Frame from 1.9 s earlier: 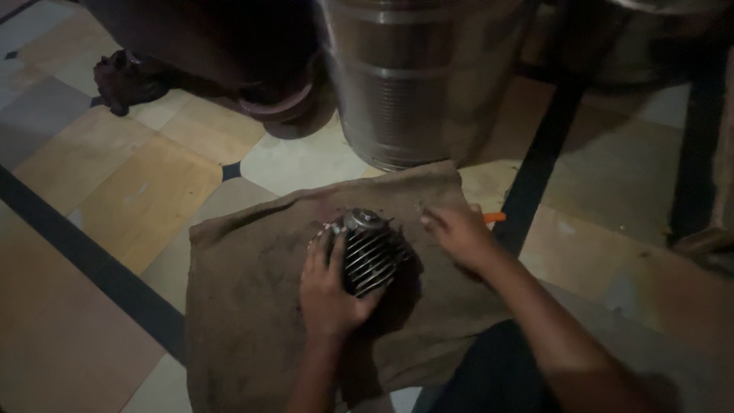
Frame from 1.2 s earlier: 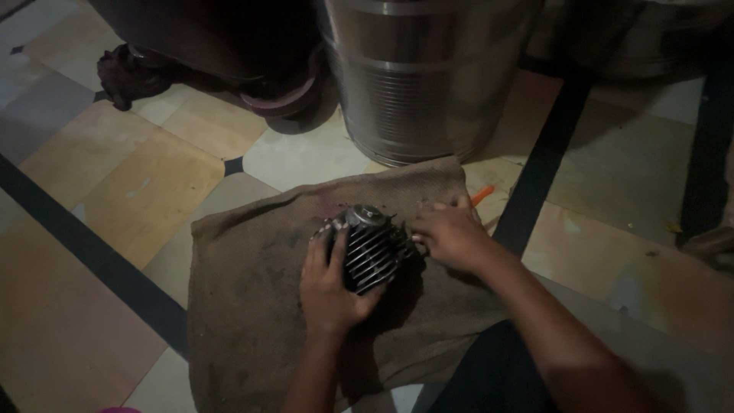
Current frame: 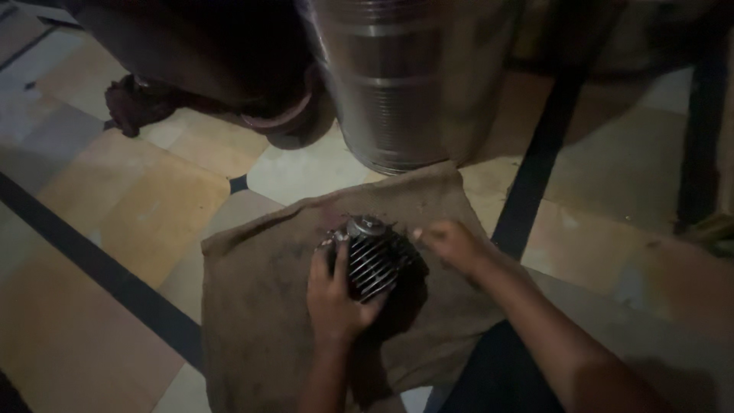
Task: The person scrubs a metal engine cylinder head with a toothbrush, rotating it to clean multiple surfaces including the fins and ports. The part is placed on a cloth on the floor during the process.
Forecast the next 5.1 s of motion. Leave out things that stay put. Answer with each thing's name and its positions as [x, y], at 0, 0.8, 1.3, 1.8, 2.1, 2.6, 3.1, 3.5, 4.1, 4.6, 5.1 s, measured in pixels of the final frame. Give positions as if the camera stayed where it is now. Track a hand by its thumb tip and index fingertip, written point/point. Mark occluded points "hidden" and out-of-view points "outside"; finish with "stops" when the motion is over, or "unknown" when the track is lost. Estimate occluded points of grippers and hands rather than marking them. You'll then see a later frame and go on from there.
orange-handled cleaning tool: [450, 244] [444, 223] [444, 233] [441, 233] [449, 244] [456, 244] [446, 259] [451, 252] [447, 254] [450, 239] [441, 253]
right hand: [419, 237]/[427, 246] [414, 252]/[403, 240] [406, 257]/[403, 251] [402, 257]/[391, 244] [402, 256]/[397, 249] [407, 258]/[407, 243] [399, 255]/[398, 247] [409, 261]/[406, 242] [397, 261]/[393, 239] [411, 260]/[407, 251] [417, 251]/[418, 247]

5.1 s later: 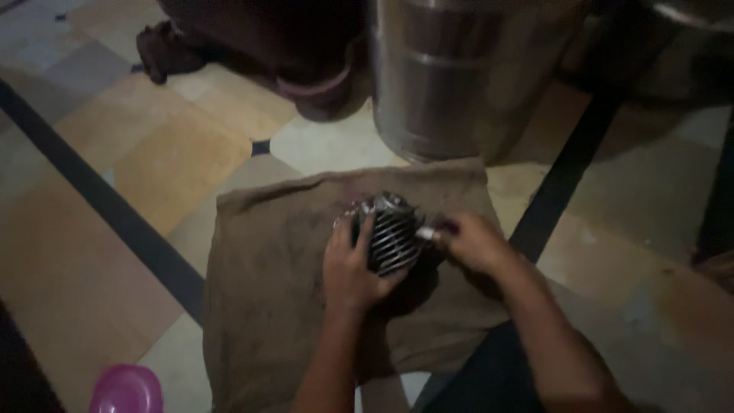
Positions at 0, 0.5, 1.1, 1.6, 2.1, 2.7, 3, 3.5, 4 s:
orange-handled cleaning tool: [461, 240] [468, 224] [464, 213] [464, 222] [457, 229] [464, 230] [462, 228] [463, 232] [459, 252]
right hand: [439, 234]/[438, 232] [433, 238]/[429, 228] [445, 257]/[423, 230] [439, 249]/[421, 230] [425, 232]/[427, 219] [432, 246]/[422, 233] [425, 239]/[425, 223] [427, 243]/[418, 223] [422, 249]/[416, 239]

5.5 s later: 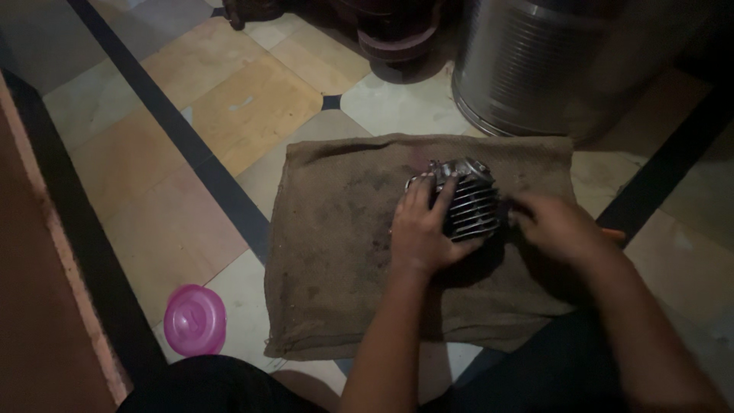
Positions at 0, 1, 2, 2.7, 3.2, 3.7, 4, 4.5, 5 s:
orange-handled cleaning tool: [560, 224] [566, 234] [567, 239] [569, 227] [563, 227] [558, 230] [554, 228] [559, 235] [560, 222]
right hand: [520, 220]/[514, 212] [520, 223]/[521, 219] [524, 220]/[527, 220] [517, 218]/[520, 224] [527, 221]/[531, 225] [523, 215]/[519, 218] [522, 215]/[520, 225] [526, 215]/[523, 227] [525, 211]/[526, 210]

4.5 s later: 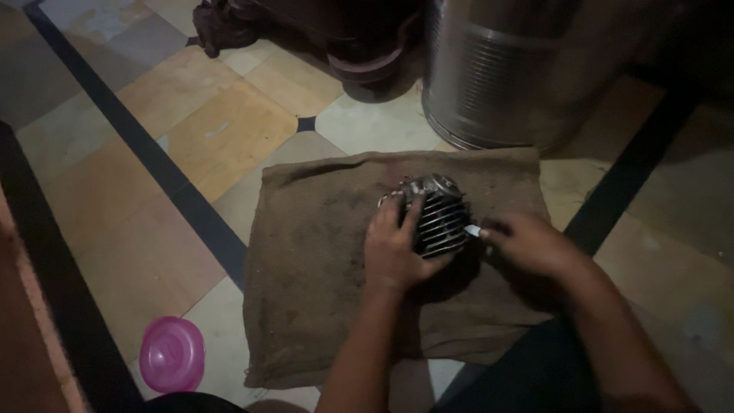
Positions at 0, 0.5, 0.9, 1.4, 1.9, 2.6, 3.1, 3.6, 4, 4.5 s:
finned metal engine cylinder head: [436, 218] [438, 216] [438, 216] [437, 219] [432, 210] [426, 204] stops
orange-handled cleaning tool: [522, 245] [524, 233] [523, 238] [549, 203] [543, 230] [519, 241] [530, 245] [582, 211] [517, 225] [515, 230]
left hand: [450, 255]/[419, 194] [452, 251]/[421, 194] [453, 251]/[421, 194] [449, 250]/[420, 195] [440, 238]/[412, 188] stops
right hand: [490, 228]/[489, 240] [490, 224]/[492, 222] [488, 219]/[482, 228] [511, 206]/[509, 199] [497, 229]/[501, 234] [493, 239]/[489, 234] [485, 243]/[484, 237] [543, 193]/[553, 183] [484, 218]/[481, 218] [477, 215]/[473, 208]

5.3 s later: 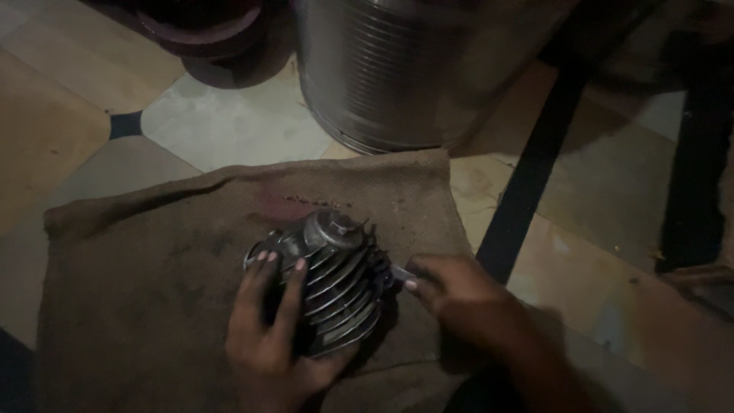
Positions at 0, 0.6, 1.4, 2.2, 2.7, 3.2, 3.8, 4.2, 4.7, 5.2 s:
finned metal engine cylinder head: [327, 283] [328, 283] [325, 282] [343, 295] [349, 294] [346, 295] [350, 298] [345, 290] [357, 285] [355, 307]
orange-handled cleaning tool: [456, 296] [462, 260] [476, 248] [448, 246] [471, 244] [473, 247] [468, 251] [465, 258] [478, 303] [492, 299]
left hand: [359, 324]/[300, 261] [361, 327]/[300, 262] [353, 323]/[296, 260] [400, 281]/[306, 245] [389, 283]/[330, 249] [387, 290]/[324, 249] [389, 289]/[330, 248] [386, 280]/[327, 245] [377, 284]/[333, 253] [366, 308]/[331, 262]
right hand: [422, 284]/[418, 295] [421, 275]/[415, 266] [427, 248]/[423, 245] [424, 267]/[403, 248] [436, 280]/[414, 260] [435, 279]/[413, 261] [435, 272]/[411, 256] [439, 279]/[417, 260] [436, 280]/[421, 257] [450, 273]/[445, 255]

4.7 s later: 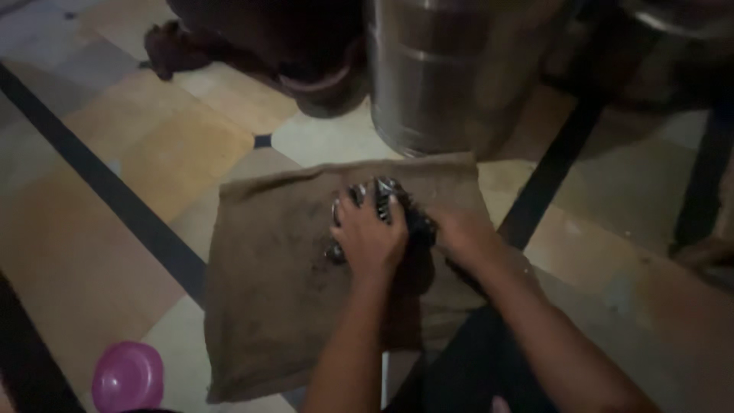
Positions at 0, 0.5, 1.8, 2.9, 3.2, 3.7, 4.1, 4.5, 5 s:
orange-handled cleaning tool: [462, 239] [477, 244] [449, 247] [440, 246] [439, 243] [436, 242] [439, 243] [440, 238] [446, 241]
right hand: [434, 222]/[424, 206] [447, 223]/[445, 212] [414, 232]/[428, 247] [411, 227]/[419, 249] [411, 228]/[421, 247] [413, 226]/[422, 245] [414, 221]/[421, 222] [412, 223]/[428, 227] [405, 222]/[427, 228]

